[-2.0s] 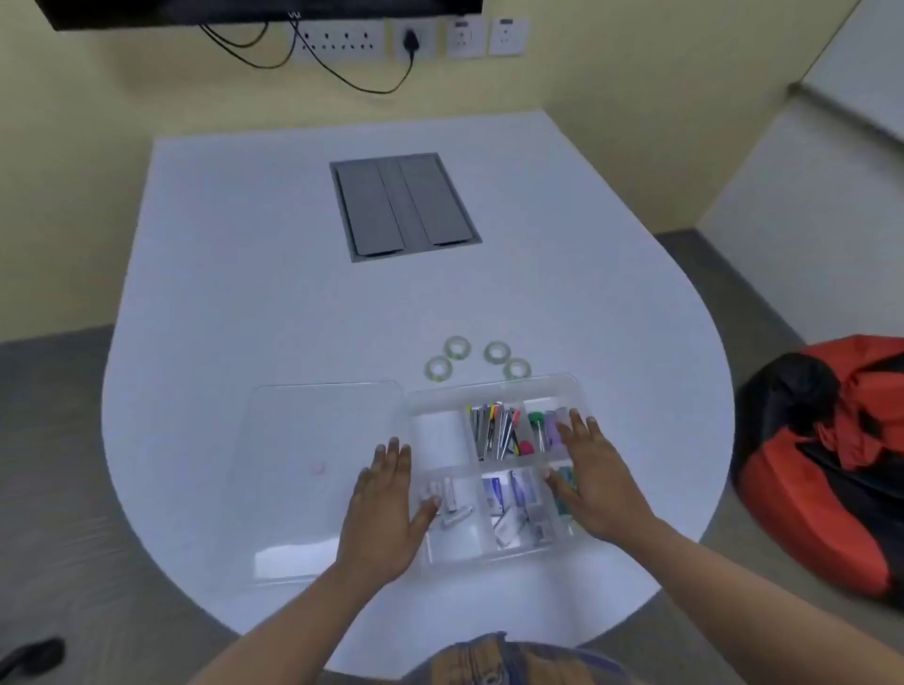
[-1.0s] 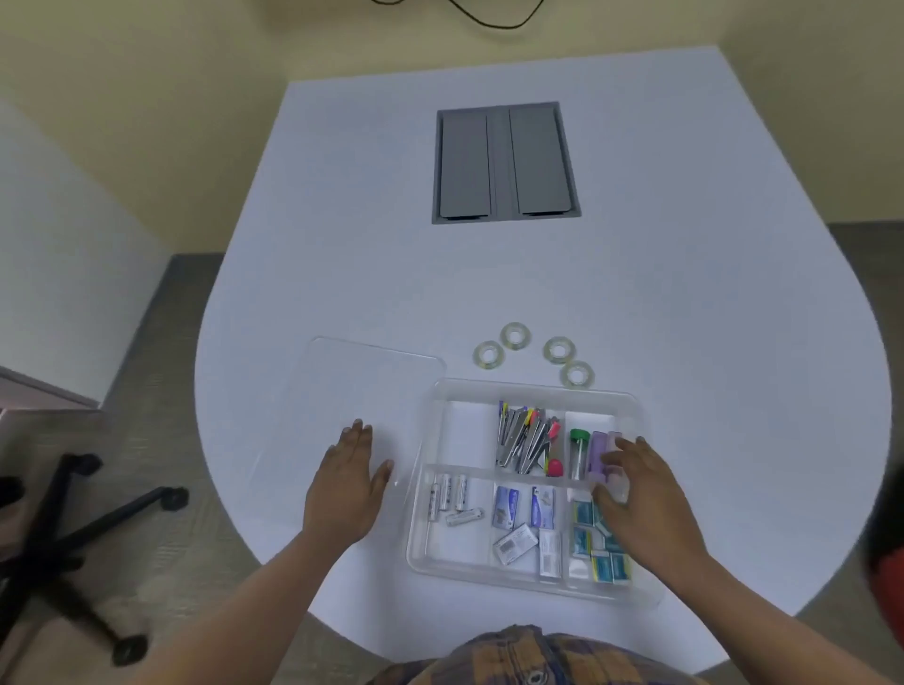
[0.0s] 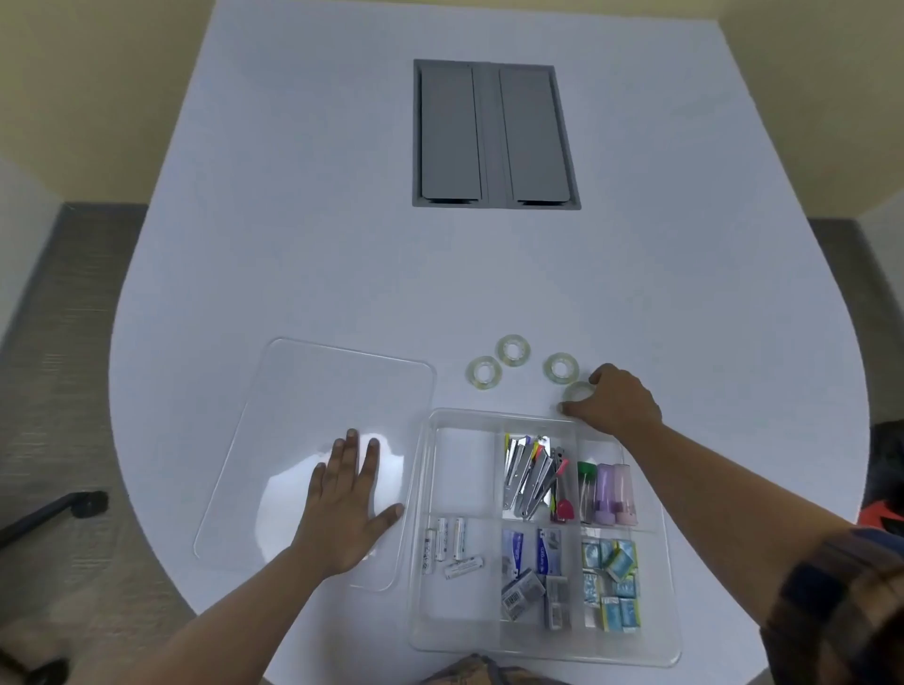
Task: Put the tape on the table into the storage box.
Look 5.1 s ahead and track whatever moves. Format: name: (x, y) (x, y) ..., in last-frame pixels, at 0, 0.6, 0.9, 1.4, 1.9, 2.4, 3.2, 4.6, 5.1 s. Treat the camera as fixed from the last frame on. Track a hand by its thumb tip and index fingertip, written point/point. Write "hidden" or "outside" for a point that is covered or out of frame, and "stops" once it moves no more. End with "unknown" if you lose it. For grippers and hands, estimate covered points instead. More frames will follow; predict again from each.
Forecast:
clear tape roll: (578, 395) (526, 405) (474, 472) (474, 488) stops
clear tape roll: (561, 369) (561, 369) (561, 369) (561, 369) (561, 369) (558, 366) (507, 397) (460, 466) (460, 466)
left hand: (400, 503)/(366, 440) (402, 501)/(368, 439) (402, 502)/(370, 438) (401, 502)/(369, 438) (402, 502)/(369, 439) (400, 501)/(369, 440) (403, 499)/(367, 438) (495, 383)/(477, 354) (498, 381)/(482, 356)
right hand: (558, 405)/(594, 381) (520, 433)/(526, 414) (477, 491)/(475, 480) (513, 494)/(504, 502) (471, 487)/(480, 485) (565, 379)/(565, 366) (517, 422)/(511, 408) (562, 443)/(577, 405) (563, 443)/(574, 411)

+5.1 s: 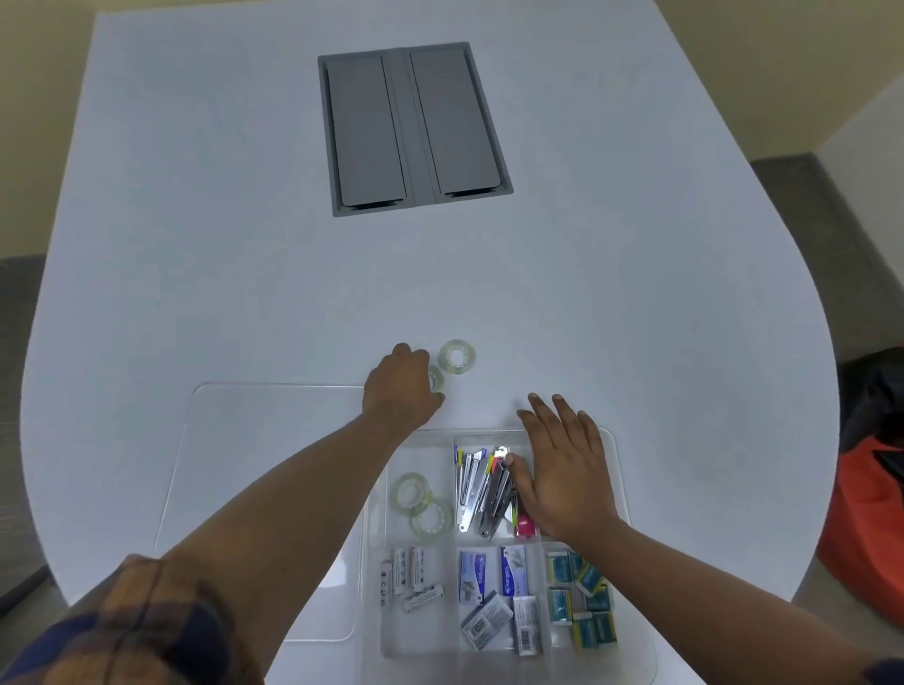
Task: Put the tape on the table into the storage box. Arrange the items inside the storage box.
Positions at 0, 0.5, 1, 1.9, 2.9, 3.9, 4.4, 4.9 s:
clear tape roll: (432, 377) (419, 474) (433, 474) (427, 463) stops
clear tape roll: (456, 357) (456, 357) (456, 357) (457, 356) (393, 481) (405, 521) stops
left hand: (442, 395)/(422, 370) (440, 492)/(435, 444) (452, 483)/(426, 448) (459, 405)/(454, 359) (380, 510)/(385, 493) (329, 573)/(297, 519) (331, 573)/(292, 515) (333, 576)/(288, 517)
right hand: (513, 453)/(524, 414) (513, 452)/(523, 416) (514, 453)/(523, 417) (515, 454)/(521, 418) (511, 457)/(523, 414) (485, 564)/(482, 518) (421, 533)/(428, 514) (419, 511)/(427, 496)

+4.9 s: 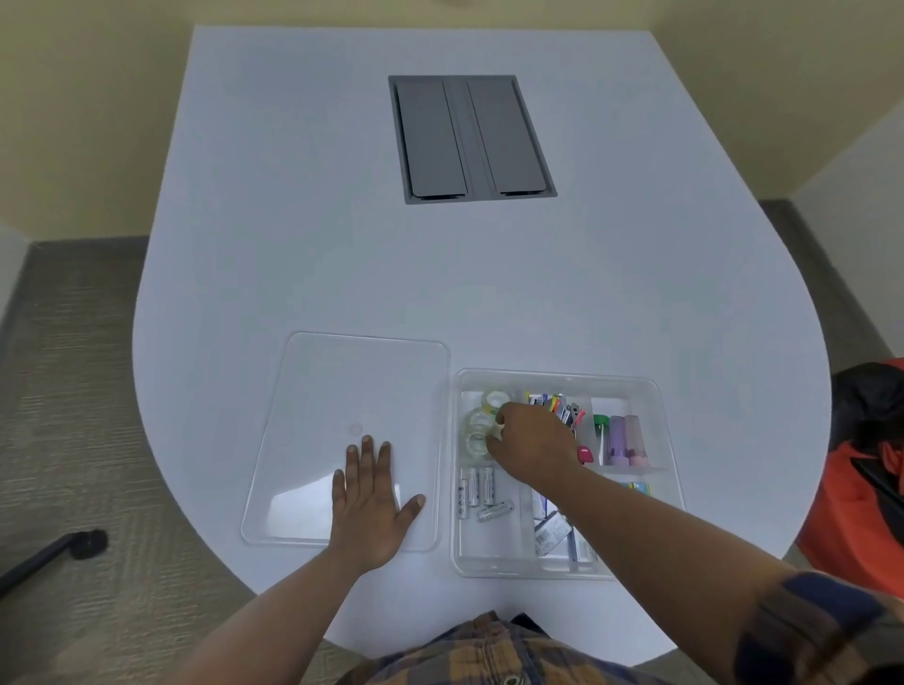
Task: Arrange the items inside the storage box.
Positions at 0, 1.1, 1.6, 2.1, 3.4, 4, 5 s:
clear tape roll: (496, 403) (491, 402) (485, 408) (474, 419) (472, 406) stops
clear tape roll: (479, 442) (474, 424) (474, 424) hidden hidden (494, 445) (490, 444)
right hand: (497, 434)/(500, 425) (512, 423)/(511, 407) (493, 416)/(493, 411) (482, 431)/(479, 421) (487, 419)/(478, 411) (517, 436)/(513, 426) (503, 428)/(507, 421)

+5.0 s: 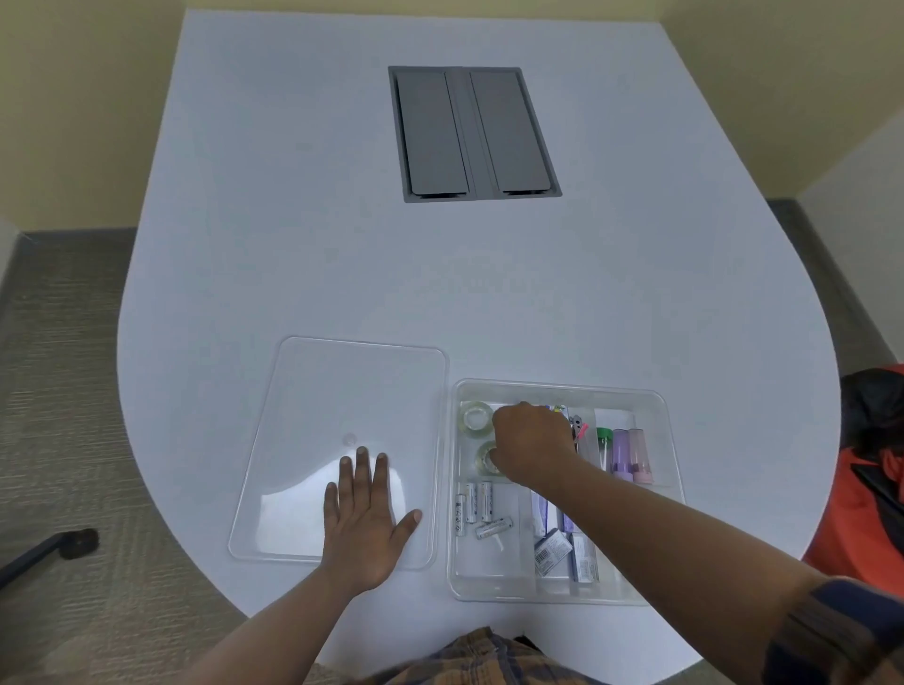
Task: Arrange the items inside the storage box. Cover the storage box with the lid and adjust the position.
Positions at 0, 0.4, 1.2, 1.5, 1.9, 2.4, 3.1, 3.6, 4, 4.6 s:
clear plastic lid: (345, 448) (345, 448) (345, 448) (343, 457) (344, 454) (344, 458) (304, 366) (492, 363) (556, 400) (576, 481)
left hand: (415, 507)/(374, 453) (414, 506)/(372, 453) (413, 525)/(386, 472) (402, 611)/(400, 558) (378, 607)/(376, 562) (408, 612)/(396, 581) (236, 463)/(249, 403) (212, 332)/(262, 270) (417, 428)/(408, 392) (473, 498)/(456, 458)
right hand: (502, 442)/(507, 434) (502, 439)/(484, 430) (524, 524)/(537, 463) (520, 524)/(539, 462) (530, 536)/(542, 464) (531, 548)/(543, 472) (545, 543)/(540, 471) (631, 405)/(631, 370) (708, 442)/(713, 396) (693, 502)/(697, 470)

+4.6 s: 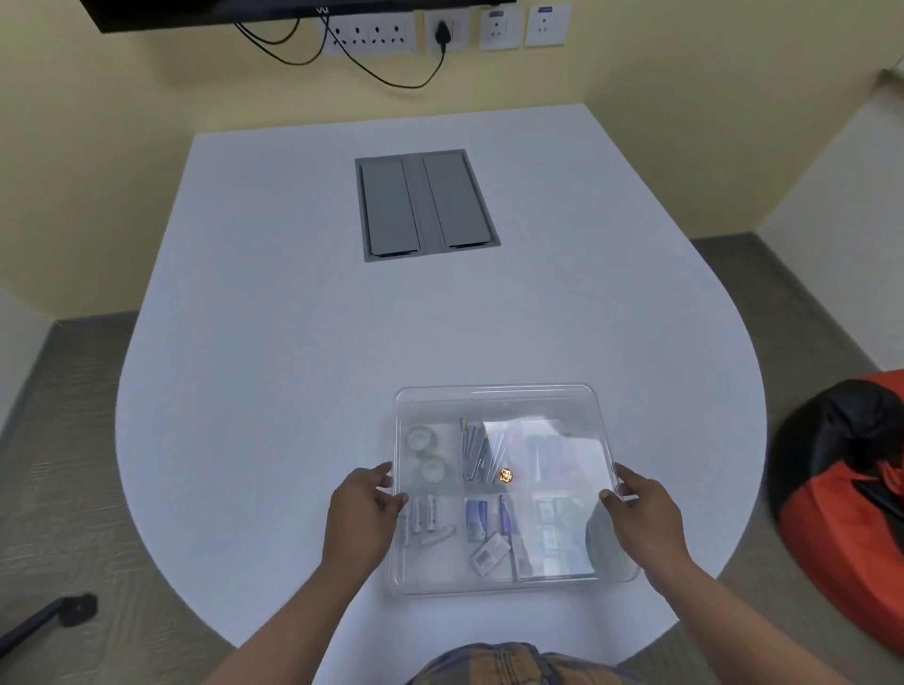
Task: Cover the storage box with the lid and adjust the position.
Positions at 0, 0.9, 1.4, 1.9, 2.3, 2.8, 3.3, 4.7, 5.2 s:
clear plastic lid: (506, 482) (499, 490) (499, 491) (499, 492) (499, 491) (498, 491) (491, 468) stops
clear compartment storage box: (506, 493) (506, 493) (506, 493) (506, 493) (506, 493) (498, 496) (491, 473) stops
left hand: (403, 496)/(390, 463) (397, 501)/(399, 492) (395, 505)/(408, 502) (409, 495)/(382, 460) (418, 502)/(413, 402) (409, 511)/(413, 401) (403, 482)/(373, 405) (454, 534)/(405, 417) (466, 534)/(415, 422)
right hand: (605, 490)/(612, 463) (595, 500)/(595, 491) (594, 505)/(604, 520) (581, 488)/(602, 459) (554, 480)/(570, 392) (553, 502)/(570, 398) (554, 484)/(586, 428) (524, 520)/(544, 426) (524, 490)/(546, 430)

